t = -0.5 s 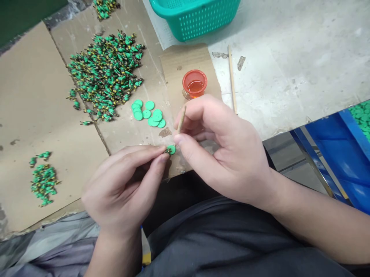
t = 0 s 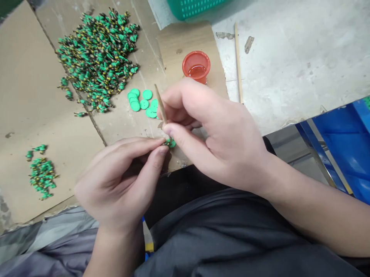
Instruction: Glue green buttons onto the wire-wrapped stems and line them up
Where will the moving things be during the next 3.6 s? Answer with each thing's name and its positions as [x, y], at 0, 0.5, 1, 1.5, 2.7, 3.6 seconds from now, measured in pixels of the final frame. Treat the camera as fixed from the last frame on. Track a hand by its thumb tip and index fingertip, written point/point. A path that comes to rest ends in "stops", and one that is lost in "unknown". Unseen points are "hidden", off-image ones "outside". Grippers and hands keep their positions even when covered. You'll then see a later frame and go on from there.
short pointed wooden stick: [161, 106] [144, 123] [170, 104] [156, 124] [201, 89] hidden
small green and gold figurine stem: [166, 142] [167, 143] [168, 143] [167, 145] [165, 144] [89, 175]
round green button: [172, 143] [172, 143] [172, 143] hidden [171, 142] [121, 174]
left hand: [164, 150]/[164, 140] [164, 150]/[165, 139] [165, 152]/[164, 141] [165, 150]/[163, 141] [165, 152]/[162, 140] [77, 170]/[76, 176]
right hand: [167, 127]/[168, 132] [169, 136]/[149, 141] [168, 127]/[166, 133] [167, 141]/[159, 144] [185, 114]/[187, 113] unknown

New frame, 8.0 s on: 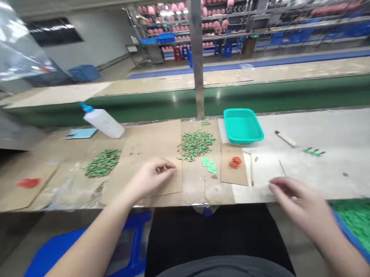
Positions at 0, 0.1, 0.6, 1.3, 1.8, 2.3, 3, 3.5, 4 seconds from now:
left hand: [177, 169]/[172, 168] [197, 173]/[194, 170] [204, 166]/[207, 168] [207, 163]/[203, 164] [208, 160]/[202, 160] [196, 158]/[196, 162] [211, 171]/[210, 172] [208, 168]/[205, 171] [211, 170]/[210, 173]
right hand: [276, 189]/[276, 190] [255, 189]/[254, 193] [245, 190]/[243, 195] [226, 164]/[224, 167] [210, 164]/[211, 156] [213, 153]/[215, 157] [217, 164]/[218, 168] [222, 162]/[223, 168] [220, 167]/[220, 171]

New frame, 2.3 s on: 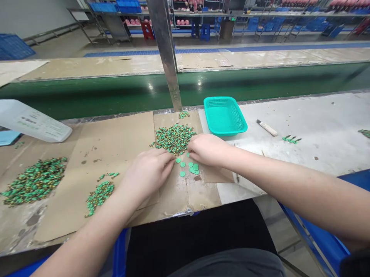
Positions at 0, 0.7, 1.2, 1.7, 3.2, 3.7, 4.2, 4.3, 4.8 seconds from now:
wooden glue brush: [238, 177] hidden hidden hidden [248, 158] [255, 161] [264, 165] [266, 165] [280, 167]
left hand: [171, 160]/[172, 165] [190, 174]/[190, 174] [186, 171]/[184, 174] [190, 172]/[190, 175] [216, 175]/[214, 171] unknown
right hand: [192, 152]/[194, 156] [197, 164]/[199, 168] [202, 162]/[204, 167] [200, 168]/[201, 171] [247, 170]/[251, 174] unknown

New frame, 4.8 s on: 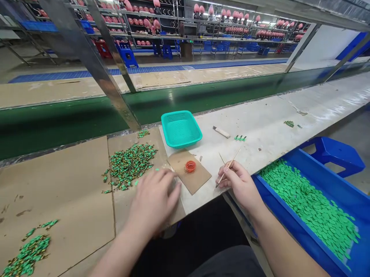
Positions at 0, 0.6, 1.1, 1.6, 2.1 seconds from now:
wooden glue brush: [227, 169] [214, 177] [202, 151] [205, 144] [206, 145]
round green button: hidden [164, 209] [164, 209] [164, 209] [170, 201]
left hand: [177, 183]/[177, 179] [179, 169]/[176, 160] [175, 169]/[175, 160] [125, 207]/[126, 204] [170, 205]/[170, 203]
right hand: [221, 166]/[221, 173] [210, 175]/[213, 181] [200, 147]/[204, 150] [197, 144]/[201, 149] [199, 147]/[202, 151]

